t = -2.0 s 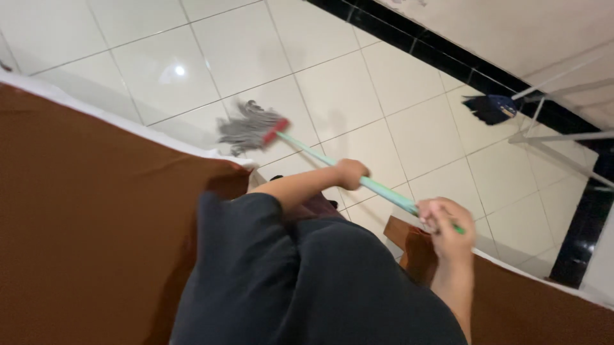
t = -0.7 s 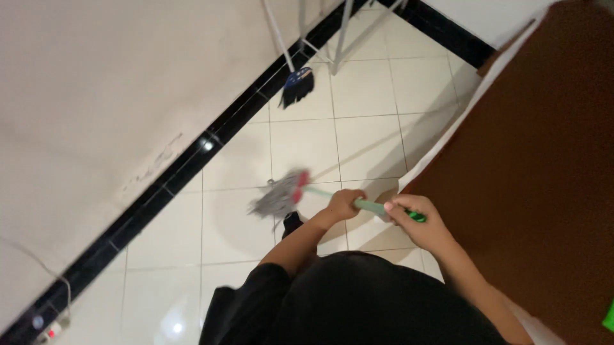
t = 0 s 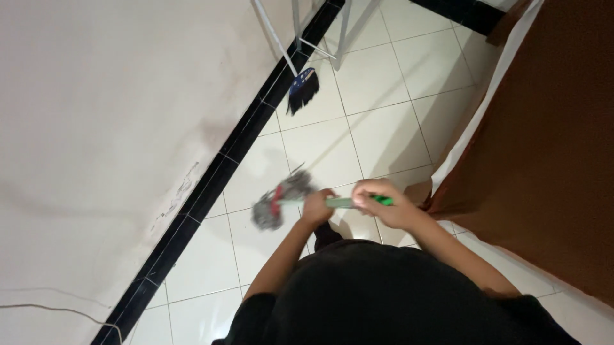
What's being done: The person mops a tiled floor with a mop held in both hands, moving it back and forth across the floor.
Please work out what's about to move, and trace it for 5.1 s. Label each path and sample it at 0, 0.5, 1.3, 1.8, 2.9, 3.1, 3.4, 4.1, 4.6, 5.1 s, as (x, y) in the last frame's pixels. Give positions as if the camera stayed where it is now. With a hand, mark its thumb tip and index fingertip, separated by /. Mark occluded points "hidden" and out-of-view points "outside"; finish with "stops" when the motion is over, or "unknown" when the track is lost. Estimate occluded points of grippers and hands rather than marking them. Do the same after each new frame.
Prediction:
string mop with green handle: (299, 202) (292, 194) (266, 181) (284, 140) (258, 134) (238, 120) (202, 172) (204, 178) (189, 233) (192, 237)
left hand: (336, 200)/(335, 197) (332, 197)/(336, 191) (307, 179)/(305, 179) (328, 139)/(327, 129) (311, 110)/(311, 106) (293, 102)/(295, 99) (253, 142)/(252, 141) (246, 134)/(246, 133) (224, 182)/(222, 182) (223, 184)/(216, 181)
right hand: (355, 199)/(359, 208) (370, 182)/(372, 193) (321, 164)/(324, 170) (366, 95)/(365, 101) (306, 45)/(311, 60) (262, 79)/(268, 84) (228, 101)/(230, 110) (226, 74)/(225, 85) (179, 134)/(169, 143) (188, 141)/(190, 147)

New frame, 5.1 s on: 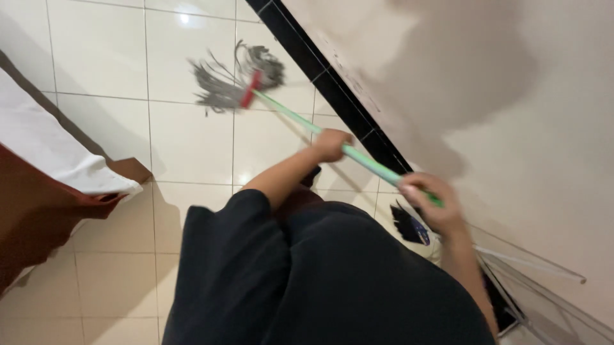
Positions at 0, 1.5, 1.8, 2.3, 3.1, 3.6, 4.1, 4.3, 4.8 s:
string mop with green handle: (298, 120) (310, 114) (351, 190) (373, 256) (350, 307) (301, 300) (262, 277) outside outside
left hand: (345, 152)/(351, 145) (328, 146)/(336, 138) (361, 229)/(366, 229) (358, 277)/(362, 277) (332, 318)/(336, 323) (281, 299)/(286, 296) (244, 281)/(249, 282) (252, 331)/(255, 336) outside
right hand: (407, 189)/(400, 188) (346, 215)/(347, 216) (402, 317)/(398, 312) outside outside outside outside outside outside

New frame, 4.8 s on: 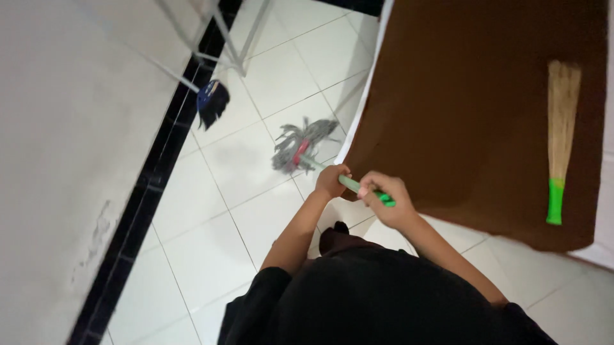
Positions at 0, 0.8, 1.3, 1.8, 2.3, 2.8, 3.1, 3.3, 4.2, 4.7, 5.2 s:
string mop with green handle: (316, 165) (306, 207) (300, 243) outside outside outside outside outside (303, 343) (300, 338) (253, 216)
left hand: (350, 176)/(347, 173) (344, 199)/(344, 193) (340, 224)/(338, 218) (287, 334)/(279, 326) (313, 284)/(311, 275) (294, 336)/(287, 331) (290, 338)/(284, 334) (315, 304)/(312, 297) (317, 277)/(309, 272) (323, 279)/(314, 278) (296, 188)/(294, 180)
right hand: (361, 195)/(363, 194) (372, 195)/(376, 205) (351, 266)/(354, 263) outside outside outside outside (350, 327)/(350, 327) (349, 301)/(353, 309) (355, 287)/(356, 284) (289, 182)/(296, 182)

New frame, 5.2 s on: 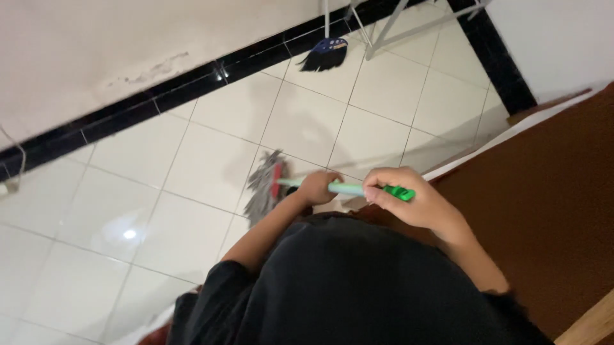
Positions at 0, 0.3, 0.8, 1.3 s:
string mop with green handle: (296, 183) (332, 88) outside outside
left hand: (338, 191)/(341, 183) (370, 124)/(369, 112) outside outside
right hand: (366, 196)/(369, 200) (398, 127)/(399, 103) outside outside

